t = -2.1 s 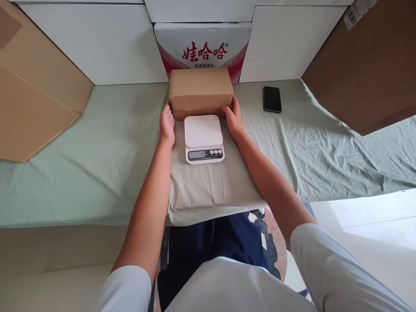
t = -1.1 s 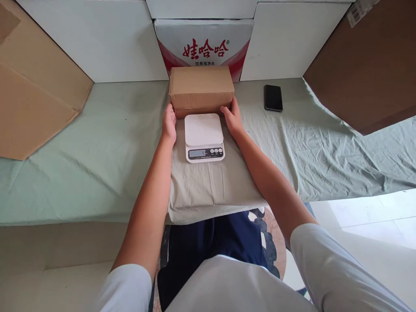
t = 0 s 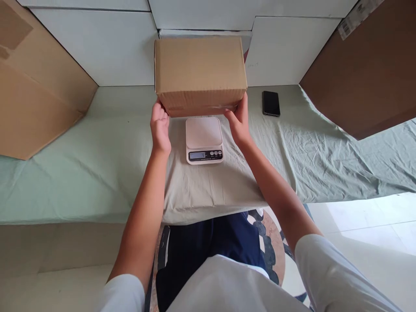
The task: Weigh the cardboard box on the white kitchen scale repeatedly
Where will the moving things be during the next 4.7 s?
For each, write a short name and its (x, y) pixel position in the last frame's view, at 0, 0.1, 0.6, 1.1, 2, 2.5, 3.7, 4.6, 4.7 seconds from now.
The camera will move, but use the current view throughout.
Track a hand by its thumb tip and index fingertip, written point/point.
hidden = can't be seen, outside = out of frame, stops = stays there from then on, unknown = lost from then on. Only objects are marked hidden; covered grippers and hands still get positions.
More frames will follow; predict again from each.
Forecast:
small brown cardboard box: (200, 76) (201, 87) (205, 113) stops
left hand: (166, 112)/(170, 99) (163, 123)/(168, 110) (171, 146)/(172, 134) (171, 145)/(173, 131) (167, 146)/(165, 126) stops
right hand: (226, 109)/(236, 82) (228, 122)/(237, 94) (228, 145)/(236, 119) (229, 143)/(236, 119) (240, 137)/(248, 116) (242, 136)/(250, 116) (242, 133)/(245, 117) (239, 132)/(237, 122) (239, 132)/(236, 123)

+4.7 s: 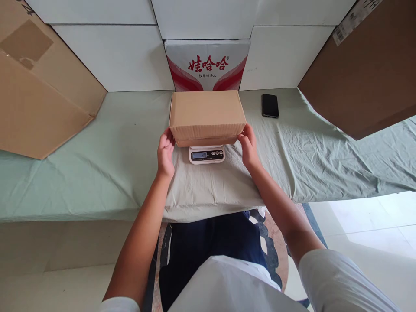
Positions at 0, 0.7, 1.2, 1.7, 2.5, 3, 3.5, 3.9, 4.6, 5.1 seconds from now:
small brown cardboard box: (207, 118) (207, 118) (209, 112) (205, 80) (203, 99) (203, 99) (204, 97) (202, 86) (211, 115) (209, 117)
left hand: (171, 144)/(171, 127) (173, 144)/(174, 128) (169, 136)/(174, 128) (170, 100)/(174, 101) (172, 110)/(179, 105) (171, 108)/(180, 106) (177, 108)/(183, 110) (174, 105)/(179, 105) (173, 145)/(181, 134) (170, 143)/(182, 133)
right hand: (239, 133)/(236, 125) (238, 134)/(235, 126) (233, 136)/(236, 115) (226, 104)/(236, 83) (221, 109)/(225, 100) (226, 108)/(229, 100) (220, 112)/(226, 102) (222, 107)/(228, 91) (232, 147)/(240, 124) (228, 147)/(238, 122)

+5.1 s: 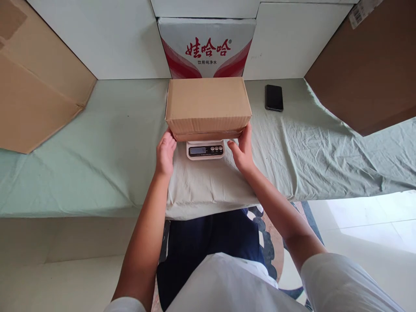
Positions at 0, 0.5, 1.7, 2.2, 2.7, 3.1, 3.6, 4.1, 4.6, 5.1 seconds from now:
left hand: (165, 137)/(178, 126) (149, 138)/(163, 123) (142, 139)/(159, 124) (145, 138)/(160, 124) (147, 138)/(161, 124) stops
right hand: (228, 142)/(241, 115) (245, 134)/(252, 115) (262, 125)/(256, 121) (260, 125)/(252, 122) (259, 125)/(250, 122) (258, 125)/(249, 122) stops

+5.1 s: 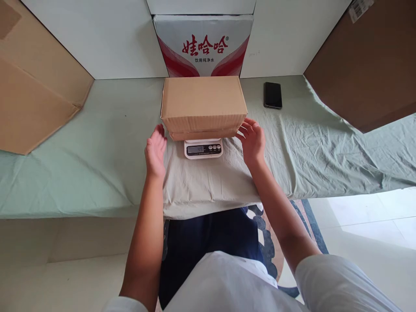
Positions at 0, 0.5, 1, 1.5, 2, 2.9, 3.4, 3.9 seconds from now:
small brown cardboard box: (203, 108) (203, 108) (204, 108) (200, 86) (197, 76) (200, 87) stops
left hand: (146, 138)/(161, 124) (146, 138)/(161, 124) (156, 139)/(163, 123) (144, 120)/(161, 108) (157, 99)/(172, 95) (165, 100)/(175, 97) (162, 102)/(164, 95) (170, 105)/(172, 95)
right hand: (254, 122)/(244, 121) (254, 122)/(244, 121) (249, 125)/(241, 116) (241, 109)/(239, 98) (220, 95)/(227, 82) (222, 98)/(226, 92) (227, 99)/(233, 87) (225, 99)/(227, 91)

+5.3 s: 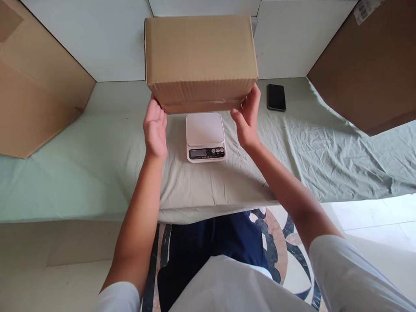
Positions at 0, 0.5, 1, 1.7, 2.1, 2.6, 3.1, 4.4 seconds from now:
small brown cardboard box: (201, 65) (206, 105) (205, 109) stops
left hand: (164, 116)/(166, 93) (173, 148)/(172, 125) (174, 150)/(174, 126) (157, 150)/(147, 124) (152, 149)/(143, 123) (151, 147)/(143, 123) (152, 147)/(144, 122) (152, 146)/(146, 122)
right hand: (235, 109)/(246, 76) (233, 141)/(241, 114) (234, 141)/(239, 116) (264, 124)/(265, 111) (268, 120)/(262, 116) (267, 120)/(260, 118) (266, 121)/(257, 119) (264, 119)/(254, 120)

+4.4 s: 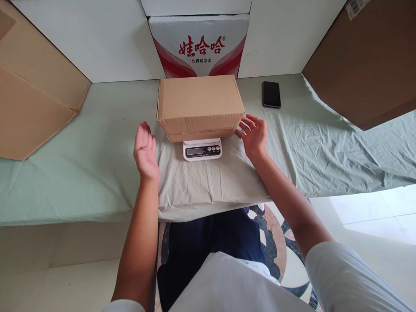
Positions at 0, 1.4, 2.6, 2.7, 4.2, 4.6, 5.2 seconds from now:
small brown cardboard box: (200, 108) (200, 108) (200, 108) (200, 108) (199, 82) (196, 84) (195, 88)
left hand: (148, 146)/(142, 122) (151, 145)/(144, 125) (138, 143)/(156, 123) (134, 145)/(158, 122) (123, 111)/(163, 99) (147, 94)/(168, 89) (152, 99)/(172, 96)
right hand: (259, 116)/(249, 117) (254, 116)/(244, 118) (251, 117)/(241, 116) (249, 118)/(242, 113) (240, 108)/(235, 88) (221, 89)/(222, 83) (219, 96)/(222, 88)

